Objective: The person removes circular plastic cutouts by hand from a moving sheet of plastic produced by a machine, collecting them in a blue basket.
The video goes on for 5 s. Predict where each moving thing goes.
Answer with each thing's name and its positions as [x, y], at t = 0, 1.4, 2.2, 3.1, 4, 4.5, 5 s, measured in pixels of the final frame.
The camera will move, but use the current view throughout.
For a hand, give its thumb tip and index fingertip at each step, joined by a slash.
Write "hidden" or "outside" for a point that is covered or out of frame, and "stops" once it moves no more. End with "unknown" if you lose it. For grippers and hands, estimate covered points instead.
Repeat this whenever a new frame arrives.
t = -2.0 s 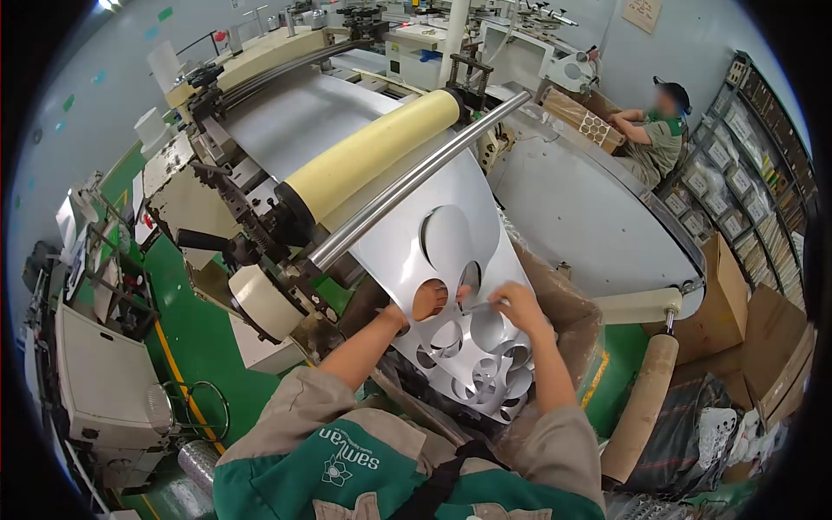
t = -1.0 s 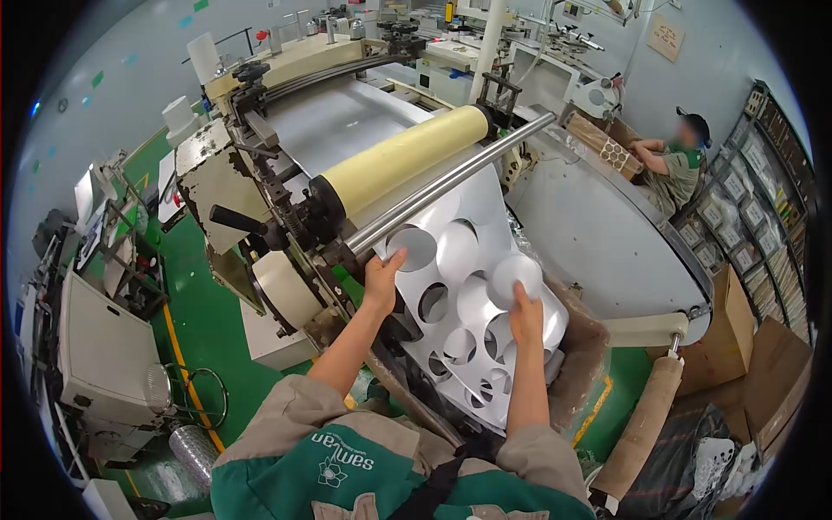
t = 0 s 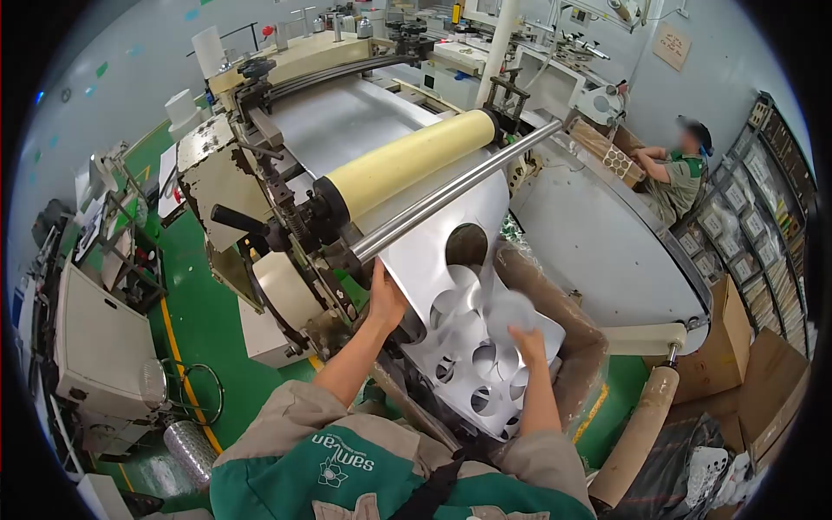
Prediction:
silver perforated plastic sheet: [455, 273] [460, 300] [459, 262] [466, 258] [468, 273] [467, 271] [454, 267]
stack of round plastic cutouts: [512, 316] [479, 259] [496, 304] [483, 301] [512, 408] [497, 334] [524, 316]
left hand: [387, 254]/[414, 247] [407, 256]/[411, 250] [445, 278]/[471, 287] [423, 312]/[434, 300] [437, 302]/[436, 296] [409, 271]/[403, 267] [421, 293]/[430, 283]
right hand: [509, 334]/[513, 327] [482, 269]/[489, 237] [507, 314]/[508, 314] [489, 308]/[491, 288] [515, 405]/[532, 388] [500, 340]/[497, 329] [518, 319]/[527, 302]

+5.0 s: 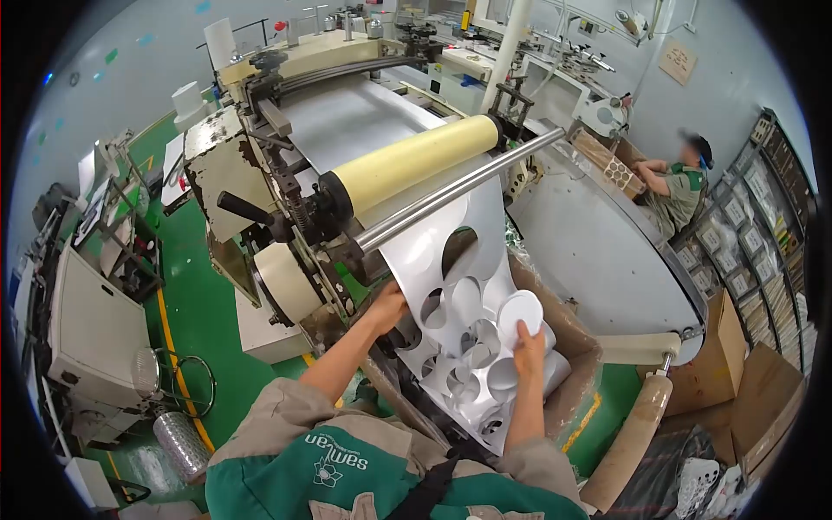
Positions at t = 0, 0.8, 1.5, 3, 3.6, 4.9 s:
stack of round plastic cutouts: [520, 318] [503, 403] [474, 306] [479, 325] [469, 326] [492, 306]
left hand: [419, 291]/[428, 282] [442, 312]/[443, 310] [436, 313]/[438, 311] [431, 311]/[457, 307] [439, 309]/[443, 309] [461, 294]/[477, 285]
right hand: [514, 321]/[523, 305] [502, 405]/[522, 382] [490, 315]/[494, 296] [492, 334]/[493, 311] [485, 334]/[493, 304] [506, 315]/[493, 263]

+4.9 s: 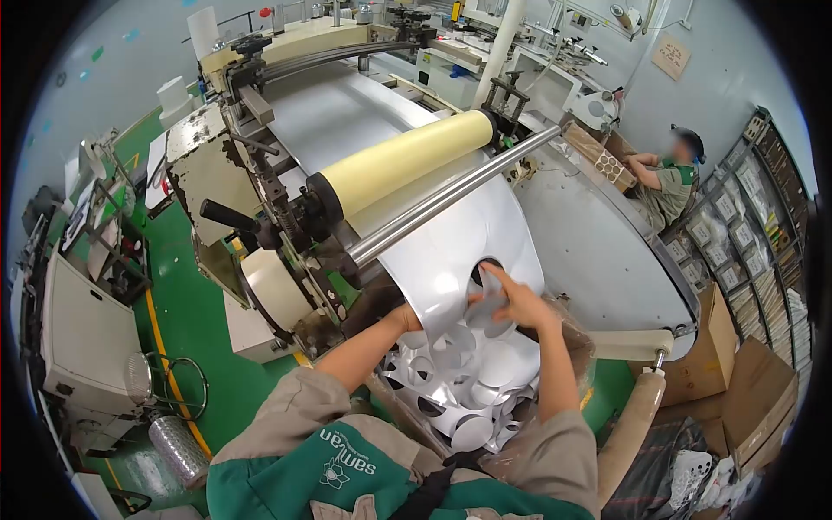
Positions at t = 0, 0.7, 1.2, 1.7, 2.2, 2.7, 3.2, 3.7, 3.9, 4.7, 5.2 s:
silver perforated plastic sheet: [458, 266] [475, 293] [480, 306] [471, 301] [496, 314] [485, 315] [479, 320] [466, 311] [466, 311] [441, 292] [457, 287]
stack of round plastic cutouts: [487, 309] [551, 350] [547, 425] [490, 382] [518, 413] [489, 413] [502, 428] [552, 426] [511, 388] [496, 381] [482, 347]
left hand: [456, 297]/[471, 287] [420, 318]/[442, 316] [452, 349]/[452, 347] [462, 368]/[465, 365] [470, 348]/[469, 341] [471, 358]/[490, 362] [473, 350]/[491, 352] [460, 348]/[469, 351] [486, 377]/[493, 384] [395, 318]/[387, 307] [451, 343]/[452, 338]
right hand: [502, 317]/[489, 265] [554, 366]/[559, 355] [553, 428]/[562, 420] [498, 386]/[500, 371] [530, 412]/[524, 401] [500, 411]/[499, 398] [512, 429]/[516, 413] [555, 424]/[550, 414] [529, 391]/[529, 380] [507, 383]/[504, 373] [496, 354]/[491, 342]

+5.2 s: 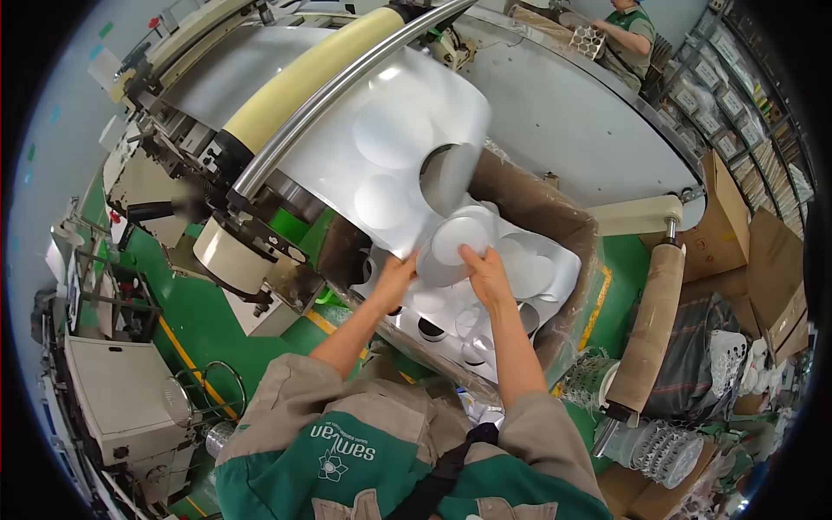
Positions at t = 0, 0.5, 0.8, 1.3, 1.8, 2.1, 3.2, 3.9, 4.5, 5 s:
silver perforated plastic sheet: [410, 188] [435, 203] [428, 198] [383, 167] [390, 162] [420, 182] [446, 257] [414, 217] [420, 225] [436, 214]
stack of round plastic cutouts: [456, 247] [549, 284] [465, 245] [438, 215] [422, 216] [488, 216] [465, 446] [454, 431] [454, 431] hidden
left hand: [419, 252]/[423, 246] [409, 225]/[413, 218] [407, 229]/[416, 220] [369, 202]/[374, 198] [332, 176]/[342, 171] [310, 154]/[324, 148] [431, 272]/[431, 259] [402, 245]/[403, 232] [403, 279]/[393, 281] [371, 258]/[374, 262]
right hand: [473, 251]/[466, 239] [548, 284]/[550, 268] [484, 252]/[477, 238] [452, 214]/[452, 203] [438, 210]/[429, 204] [514, 227]/[493, 209] [465, 459]/[461, 452] [420, 315]/[423, 300] [437, 310]/[443, 307] [404, 297]/[416, 282]

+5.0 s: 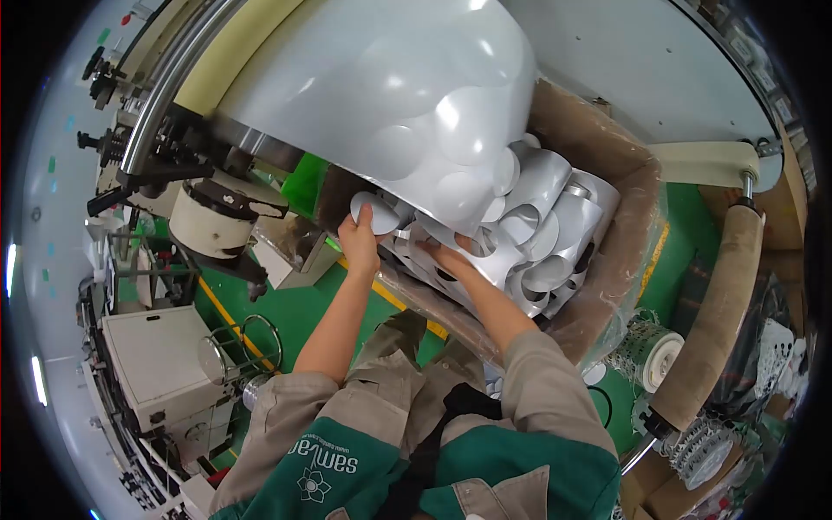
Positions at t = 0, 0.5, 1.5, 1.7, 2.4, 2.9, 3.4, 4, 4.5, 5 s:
silver perforated plastic sheet: [422, 149] [422, 149] [407, 138] [403, 141] [376, 112] [410, 113] [432, 127] [444, 142] [429, 134] [425, 134]
stack of round plastic cutouts: [374, 213] [328, 195] [408, 301] [423, 262] [404, 168] [539, 256] [654, 269] [588, 238] [504, 212] [610, 240]
left hand: [367, 204]/[374, 207] [312, 191]/[326, 188] [399, 297]/[398, 279] [406, 269]/[382, 233] [368, 164]/[359, 162] [410, 187]/[407, 174] [429, 192]/[449, 187] [416, 194]/[422, 188] [431, 202]/[436, 190] [389, 194]/[381, 190]
right hand: [417, 248]/[434, 228] [395, 251]/[406, 242] [492, 236]/[495, 197] [438, 268]/[440, 240] [407, 170]/[408, 161] [544, 254]/[550, 243] [651, 267]/[647, 257] [600, 252]/[602, 235] [530, 222]/[528, 205] [611, 248]/[603, 241]

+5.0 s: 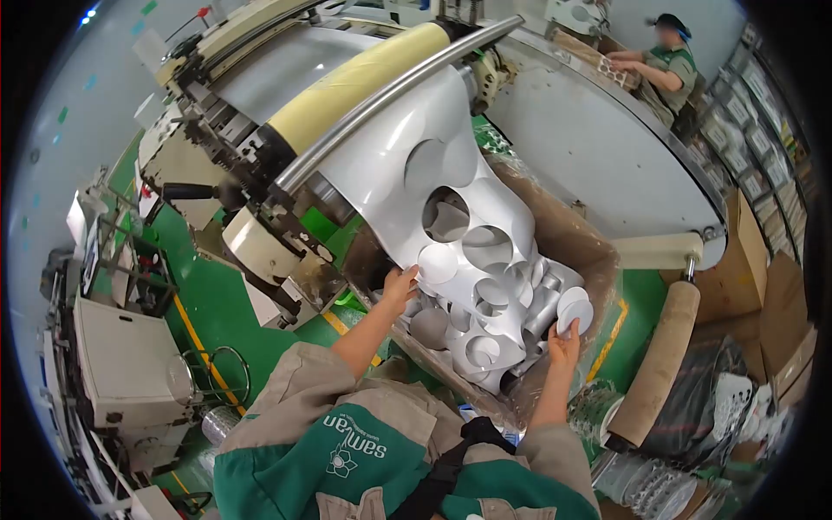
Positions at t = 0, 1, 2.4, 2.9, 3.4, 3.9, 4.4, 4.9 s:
silver perforated plastic sheet: [449, 221] [407, 185] [438, 236] [444, 231] [442, 218] [441, 212] [435, 215] [431, 210]
stack of round plastic cutouts: [573, 312] [522, 225] [482, 316] [517, 300] [563, 318] [504, 256] [581, 223] [559, 235]
left hand: [413, 262]/[403, 257] [369, 188]/[374, 185] [418, 286]/[419, 285] [407, 278]/[426, 273] [419, 289]/[416, 279] [431, 254]/[425, 241] [415, 236]/[419, 235] [399, 196]/[400, 188]
right hand: [574, 318]/[568, 313] [517, 226]/[516, 213] [483, 320]/[486, 310] [522, 303]/[528, 283] [561, 320]/[557, 316] [509, 261]/[512, 249] [577, 225]/[570, 213] [561, 233]/[563, 225]

